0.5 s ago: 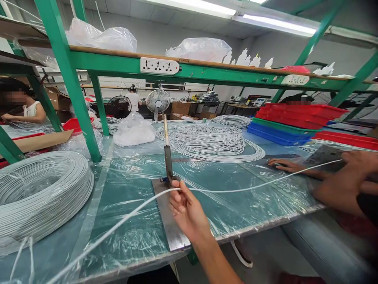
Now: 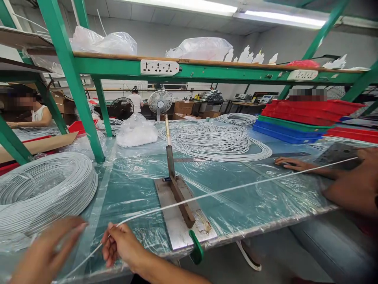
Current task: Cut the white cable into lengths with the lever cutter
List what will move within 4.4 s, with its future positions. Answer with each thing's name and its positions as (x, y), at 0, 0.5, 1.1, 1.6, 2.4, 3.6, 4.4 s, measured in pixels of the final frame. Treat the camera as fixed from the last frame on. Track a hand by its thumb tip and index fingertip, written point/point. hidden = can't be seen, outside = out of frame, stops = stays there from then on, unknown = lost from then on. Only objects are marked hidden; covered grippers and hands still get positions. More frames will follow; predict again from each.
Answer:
white cable: (113, 227) (172, 210) (170, 205) (176, 199) (175, 198) (172, 213) (146, 201)
cutter lever with wooden handle: (169, 145) (169, 145) (169, 144) (183, 144) (212, 209) (184, 139) (167, 144)

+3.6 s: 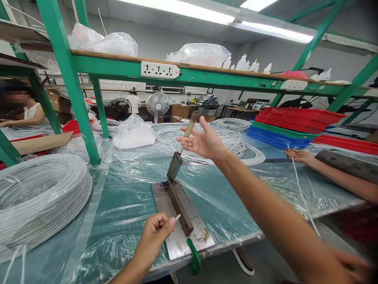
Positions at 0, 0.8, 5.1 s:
white cable: (171, 222) (143, 209) (113, 233)
cutter lever with wooden handle: (183, 144) (166, 148) (160, 153)
left hand: (174, 216)/(168, 231) (143, 203)/(146, 221) (116, 229)/(117, 231)
right hand: (200, 119)/(180, 130) (162, 139)/(159, 146) unknown

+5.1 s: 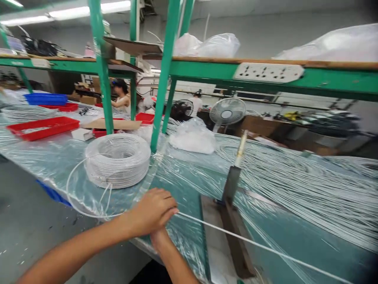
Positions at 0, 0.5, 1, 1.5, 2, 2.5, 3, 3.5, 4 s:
white cable: (171, 212) (192, 218) (232, 238) (227, 236) (229, 231) (229, 229) (230, 230) (231, 229) (224, 221)
cutter lever with wooden handle: (236, 166) (236, 166) (236, 166) (238, 163) (269, 170) (312, 264) (300, 275) (299, 278) (304, 261)
left hand: (176, 211)/(174, 212) (244, 248)/(239, 244) (240, 241)/(238, 241) (237, 241)/(235, 243) (240, 235)/(227, 235) (236, 231)/(227, 232) (235, 230)/(226, 233) (236, 231)/(227, 232) (241, 225)/(224, 228)

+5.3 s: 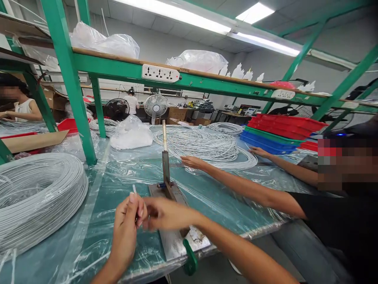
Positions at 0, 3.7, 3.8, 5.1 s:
white cable: (136, 201) (131, 225) (152, 218) (172, 210)
left hand: (137, 191)/(141, 216) (133, 216)/(137, 208) (162, 224)/(165, 206) (179, 208)/(170, 214)
right hand: (146, 229)/(137, 219) (106, 223)/(101, 243) (103, 226)/(103, 244) (178, 124)/(168, 134)

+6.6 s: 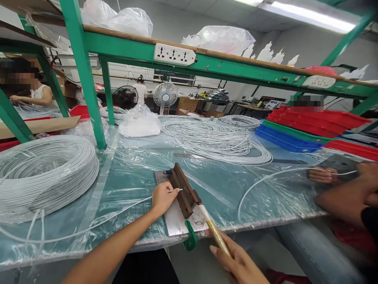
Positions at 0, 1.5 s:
white cable: (171, 191) (137, 175)
cutter lever with wooden handle: (204, 213) (173, 134)
left hand: (178, 189)/(172, 194) (137, 168)/(146, 189)
right hand: (209, 243)/(205, 231) (146, 235)/(145, 230)

